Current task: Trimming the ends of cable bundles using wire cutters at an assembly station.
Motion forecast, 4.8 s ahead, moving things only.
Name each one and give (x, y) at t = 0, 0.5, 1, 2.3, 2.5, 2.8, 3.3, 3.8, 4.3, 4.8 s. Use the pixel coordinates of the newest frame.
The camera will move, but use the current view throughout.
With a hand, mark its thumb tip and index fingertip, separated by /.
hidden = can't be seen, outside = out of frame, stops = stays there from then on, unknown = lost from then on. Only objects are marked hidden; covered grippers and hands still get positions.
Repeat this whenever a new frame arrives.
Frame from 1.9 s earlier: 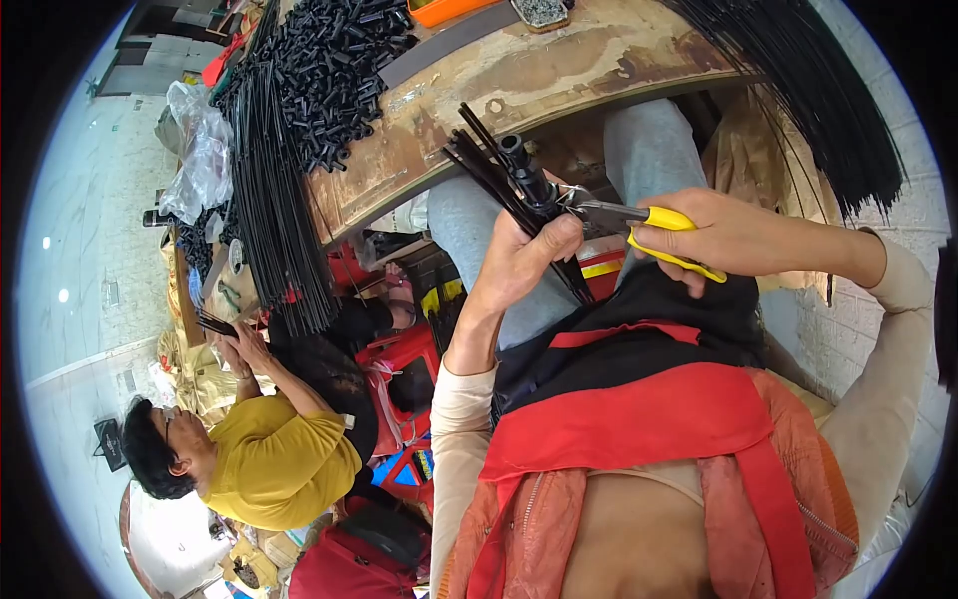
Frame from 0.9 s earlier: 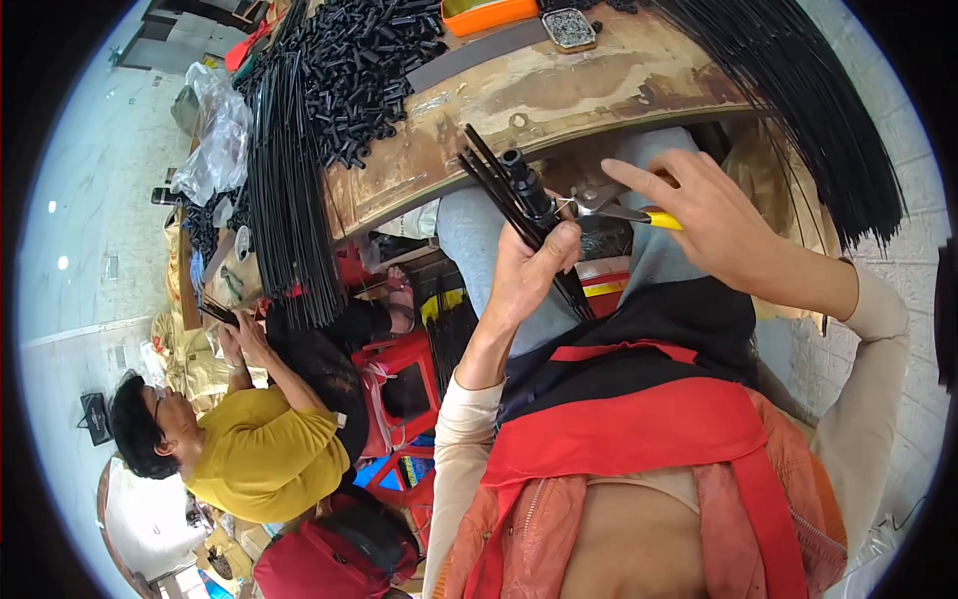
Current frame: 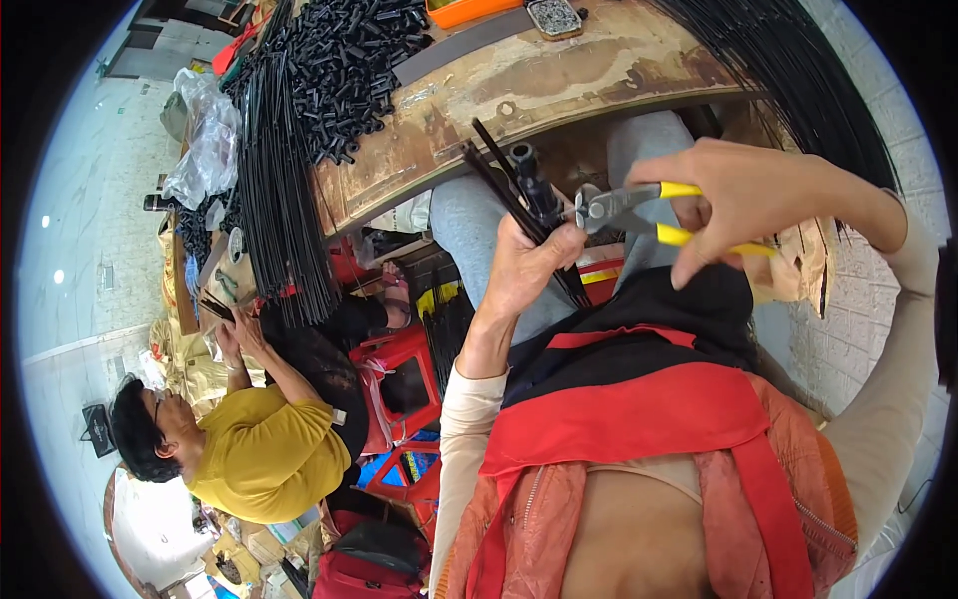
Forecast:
yellow-handled wire cutters: (659, 213) (641, 205) (643, 212) (621, 215) (616, 213) (625, 206) (572, 26) (547, 6) (557, 7) (550, 159)
black rib bundle with plastic hub: (531, 211) (526, 210) (523, 205) (520, 206) (520, 204) (525, 204) (479, 169) (450, 212) (464, 224) (502, 218)
left hand: (578, 229)/(565, 228) (568, 219)/(561, 221) (564, 215)/(562, 180) (572, 214)/(576, 192) (572, 211)/(568, 198) (573, 219)/(565, 205) (509, 161)/(481, 122) (489, 199)/(498, 170) (508, 210)/(513, 173) (441, 213)/(543, 169)
right hand: (693, 272)/(651, 211) (674, 239)/(642, 177) (679, 262)/(651, 210) (650, 255)/(642, 246) (634, 234)/(630, 227) (637, 240)/(654, 249) (602, 36)/(584, 21) (572, 14)/(568, 9) (556, 32)/(561, 36) (547, 212)/(540, 206)

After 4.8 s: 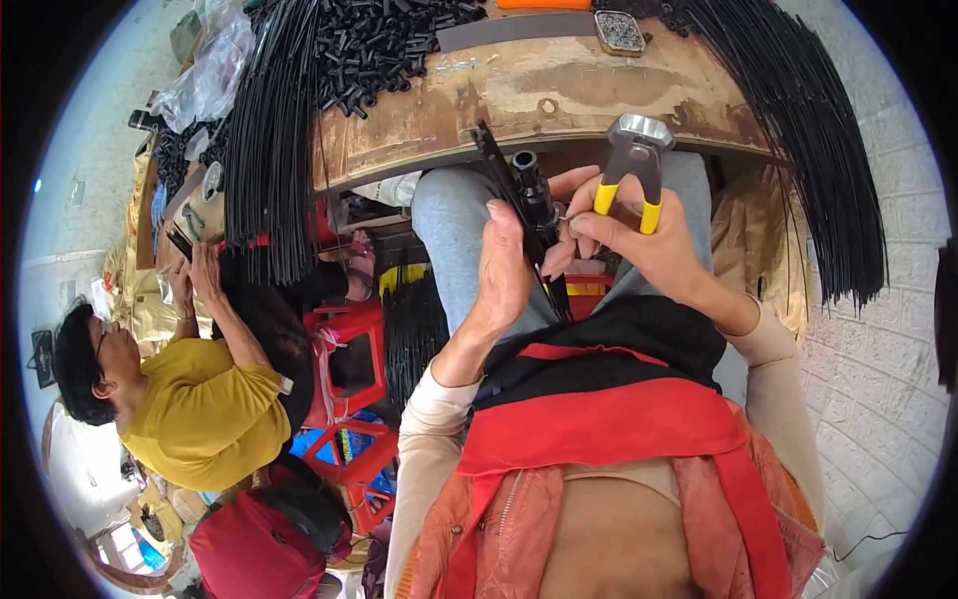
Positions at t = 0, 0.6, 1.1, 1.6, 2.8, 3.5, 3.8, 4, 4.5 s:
yellow-handled wire cutters: (632, 180) (632, 199) (620, 173) (667, 248) (660, 104) stops
black rib bundle with plastic hub: (533, 219) (535, 211) (539, 206) (561, 210) (413, 230) (682, 221) (614, 226) (632, 236) (613, 258)
left hand: (478, 198)/(578, 179) (496, 198)/(580, 174) (490, 182)/(580, 171) (512, 182)/(582, 224) (201, 236)/(254, 160) (555, 239)/(590, 242) (600, 214)/(612, 189) (619, 232)/(624, 200) (613, 232)/(591, 223)
right hand: (584, 226)/(576, 218) (586, 216)/(583, 208) (613, 208)/(609, 192) (658, 265)/(650, 265) (615, 269)/(608, 254) (797, 245)/(812, 199) (622, 244)/(616, 202) (636, 241)/(637, 209) (625, 245)/(648, 226)

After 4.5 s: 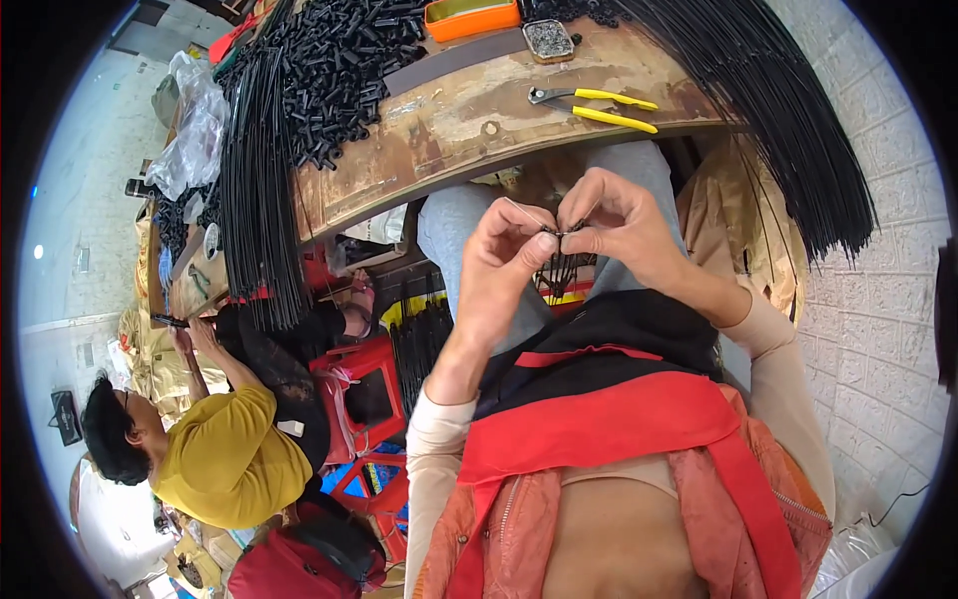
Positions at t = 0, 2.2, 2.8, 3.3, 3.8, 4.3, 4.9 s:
black rib bundle with plastic hub: (558, 259) (589, 238) (585, 229) (622, 226) (646, 228) (616, 198) (525, 209)
left hand: (552, 234)/(532, 230) (604, 226)/(609, 190) (603, 217)/(602, 189) (630, 210)/(633, 192) (655, 206)/(656, 195) (623, 188)/(598, 168) (523, 168)/(506, 132)
right hand: (567, 244)/(587, 222) (638, 183)/(633, 172) (632, 189)/(623, 165) (656, 210)/(670, 176) (687, 217)/(688, 180) (629, 180)/(627, 122) (528, 223)/(524, 211)

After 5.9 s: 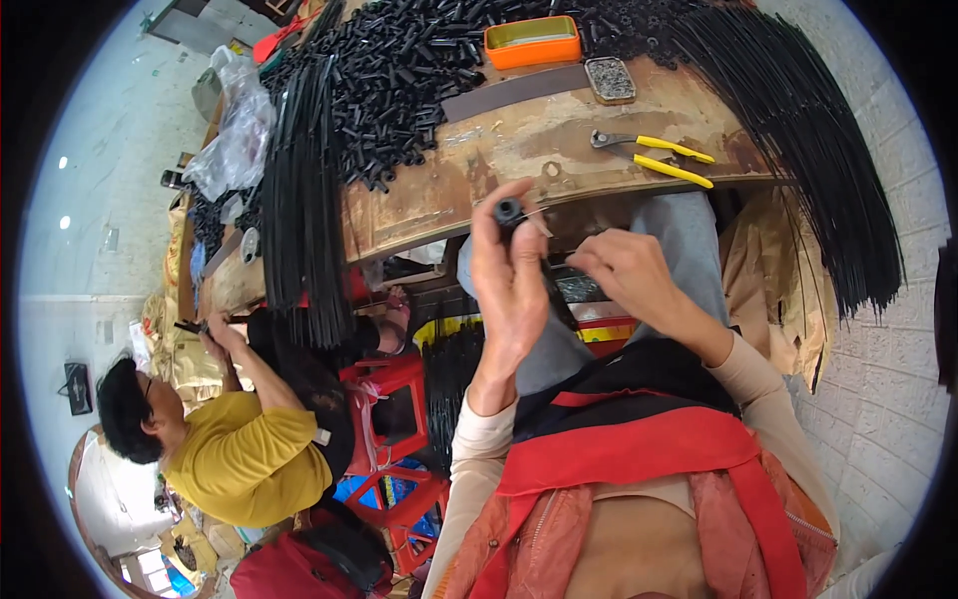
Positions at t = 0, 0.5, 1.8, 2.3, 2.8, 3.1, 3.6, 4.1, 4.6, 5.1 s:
yellow-handled wire cutters: (645, 151) (646, 140) (667, 352) (680, 307) (691, 314) (681, 274) (664, 299) (660, 307) (645, 212) (597, 81)
black rib bundle with plastic hub: (536, 262) (527, 231) (573, 355) (587, 314) (597, 301) (587, 284) (578, 297) (566, 303) (526, 271) (539, 244)
left hand: (530, 221)/(524, 187) (529, 193)/(534, 185) (608, 365)/(611, 294) (615, 323)/(612, 256) (618, 304)/(630, 255) (615, 282)/(613, 231) (595, 296)/(608, 254) (587, 302)/(584, 286) (525, 245)/(541, 220) (545, 219)/(558, 210)
right hand: (582, 264)/(585, 259) (651, 161)/(657, 137) (695, 331)/(663, 301) (708, 357)/(682, 292) (704, 348)/(684, 301) (699, 286)/(696, 244) (664, 308)/(665, 267) (663, 324)/(662, 307) (645, 208)/(636, 186) (625, 84)/(614, 76)

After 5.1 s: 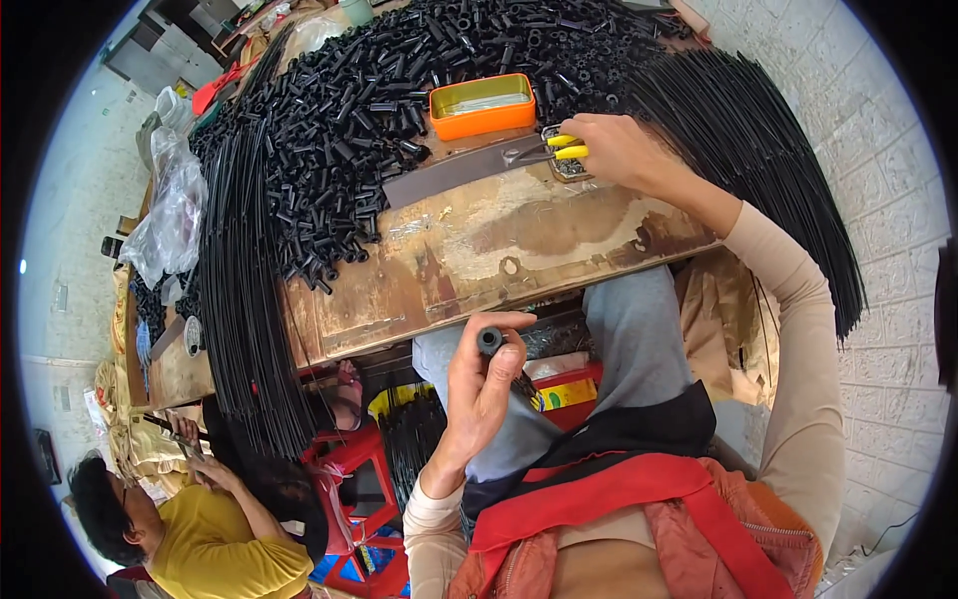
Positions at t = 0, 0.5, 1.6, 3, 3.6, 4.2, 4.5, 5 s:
yellow-handled wire cutters: (554, 148) (580, 96) (678, 398) (628, 406) (636, 333) (663, 210) stops
black rib bundle with plastic hub: (509, 367) (544, 412) (579, 462) (533, 435) (498, 430) hidden hidden hidden
left hand: (515, 345)/(524, 321) (561, 411)/(563, 349) (581, 454)/(613, 367) (515, 419)/(549, 392) (368, 357)/(415, 269) (394, 431)/(422, 423) (423, 426)/(405, 405) (437, 412)/(432, 393)
right hand: (582, 147)/(570, 138) (573, 127)/(583, 131) (617, 423)/(610, 411) (625, 430)/(636, 429) (626, 352)/(628, 344) (707, 203)/(712, 193) (720, 195)/(725, 189) (736, 151)/(743, 150)

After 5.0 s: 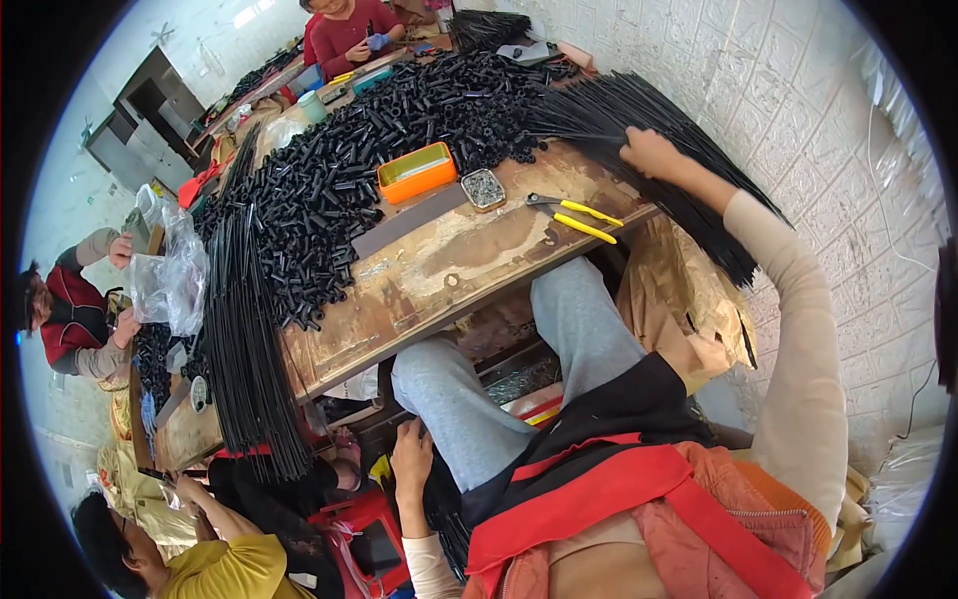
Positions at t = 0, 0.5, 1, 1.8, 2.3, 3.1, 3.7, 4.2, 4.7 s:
bunch of loose black ribs: (636, 150) (633, 125) (617, 173) (617, 81) (438, 221) (472, 281) (447, 278) (428, 275) (393, 234)
left hand: (426, 436)/(419, 421) (425, 446)/(421, 439) (437, 455)/(436, 450) (417, 433)/(404, 413) (453, 229)/(488, 224) (474, 269)/(497, 256) unknown
right hand: (625, 150)/(633, 148) (588, 86)/(600, 94) (617, 185)/(620, 179) (549, 45)/(570, 51) (378, 127)/(366, 158) (615, 165)/(622, 157) (613, 178)/(623, 168) (607, 91)/(603, 81) (404, 145)/(418, 128)

